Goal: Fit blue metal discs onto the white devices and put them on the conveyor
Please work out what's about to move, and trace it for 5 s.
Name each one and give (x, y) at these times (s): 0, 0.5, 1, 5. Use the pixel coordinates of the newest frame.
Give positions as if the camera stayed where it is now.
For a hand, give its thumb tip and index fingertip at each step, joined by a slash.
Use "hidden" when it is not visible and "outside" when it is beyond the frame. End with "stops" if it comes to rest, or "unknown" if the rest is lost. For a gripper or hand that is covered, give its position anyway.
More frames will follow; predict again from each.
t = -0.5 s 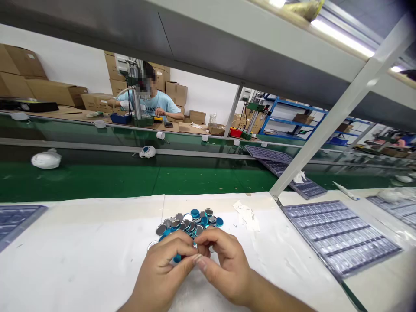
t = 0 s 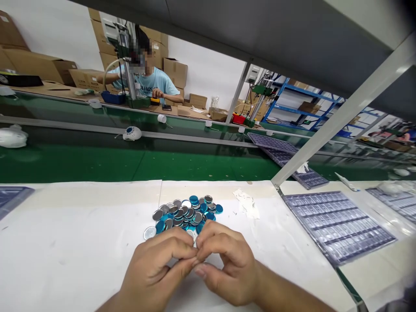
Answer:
left hand: (189, 252)/(197, 264) (195, 257)/(199, 266) (194, 260)/(198, 270) unknown

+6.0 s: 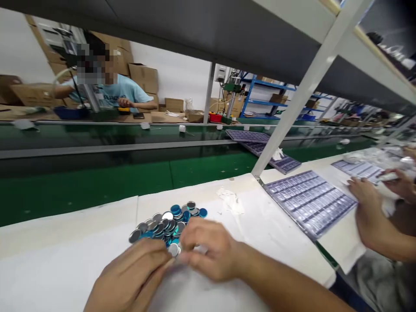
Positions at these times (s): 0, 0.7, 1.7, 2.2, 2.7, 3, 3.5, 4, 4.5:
pile of blue metal discs: (168, 225) (177, 231) (175, 234) (176, 237) (175, 238) (175, 238) (174, 235) (181, 231) (181, 231)
round white device: hidden hidden hidden hidden hidden hidden (305, 185) (305, 185) (312, 180)
left hand: (159, 260)/(166, 250) (180, 265)/(174, 214) (170, 239)/(173, 226) (170, 247)/(177, 228) (170, 254)/(167, 227) (171, 253)/(170, 228) (176, 256)/(181, 238) unknown
right hand: (183, 250)/(188, 249) (177, 264)/(171, 213) (178, 245)/(171, 226) (177, 243)/(173, 236) (183, 234)/(185, 234) (183, 237)/(183, 230) (173, 244)/(168, 240) (198, 211)/(197, 201) (306, 177)/(312, 175)

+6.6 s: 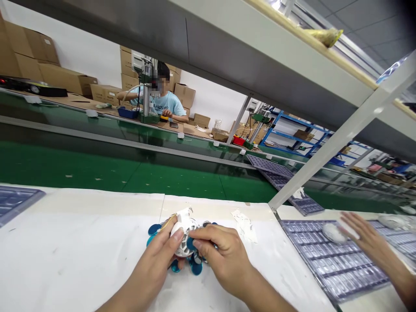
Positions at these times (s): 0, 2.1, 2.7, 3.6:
round white device: (333, 232) (314, 219) (168, 224) (182, 234)
blue metal disc: (191, 244) hidden (140, 144) hidden
right hand: (196, 241)/(184, 239) (301, 216)/(320, 210) (206, 226)/(203, 221) (195, 246)/(190, 247)

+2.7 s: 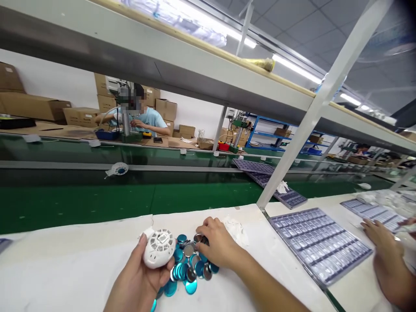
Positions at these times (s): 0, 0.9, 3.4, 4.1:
round white device: (159, 247) (176, 254) (140, 185) (140, 185)
round white device: hidden hidden (323, 213) (178, 247)
blue metal disc: hidden (184, 263) (138, 181) hidden
left hand: (156, 233)/(166, 232) (167, 244)/(175, 234) unknown
right hand: (199, 240)/(196, 235) (185, 264)/(180, 267) (319, 214)/(326, 214) (186, 260)/(194, 217)

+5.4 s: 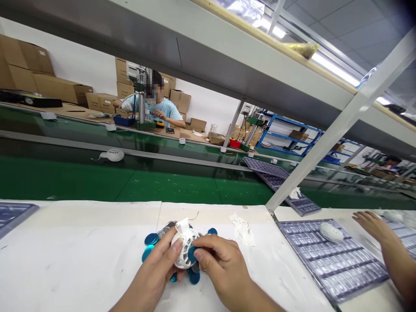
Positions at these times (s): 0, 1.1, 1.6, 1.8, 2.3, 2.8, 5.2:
round white device: (185, 248) (189, 259) (172, 212) (168, 199) (159, 174) stops
round white device: (332, 231) (332, 231) (346, 226) (341, 224) (224, 229) (170, 240) (152, 183)
blue metal disc: (192, 254) (187, 275) (172, 224) (168, 209) (160, 182) hidden hidden
left hand: (181, 236)/(189, 228) (189, 255)/(186, 235) unknown
right hand: (197, 253)/(189, 249) (190, 276)/(177, 240) (326, 218)/(335, 215) (337, 221)/(345, 222) (218, 242)/(232, 201) (218, 236)/(214, 232) (326, 219)/(335, 218)

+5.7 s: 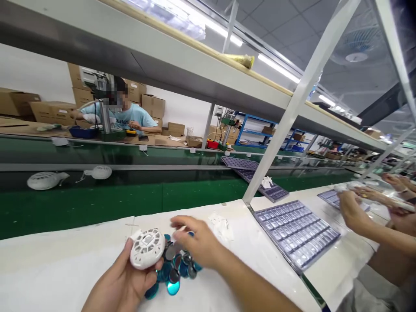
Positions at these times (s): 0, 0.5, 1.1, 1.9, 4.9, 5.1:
round white device: (147, 248) (155, 255) (164, 261) (169, 271) (85, 180) (85, 180)
blue metal disc: hidden hidden (166, 267) (161, 283) hidden hidden
left hand: (145, 239)/(154, 233) (143, 239)/(156, 241) (152, 249)/(162, 241) unknown
right hand: (173, 242)/(171, 223) (191, 240)/(194, 242) (171, 268)/(168, 269) (169, 280)/(153, 257) unknown

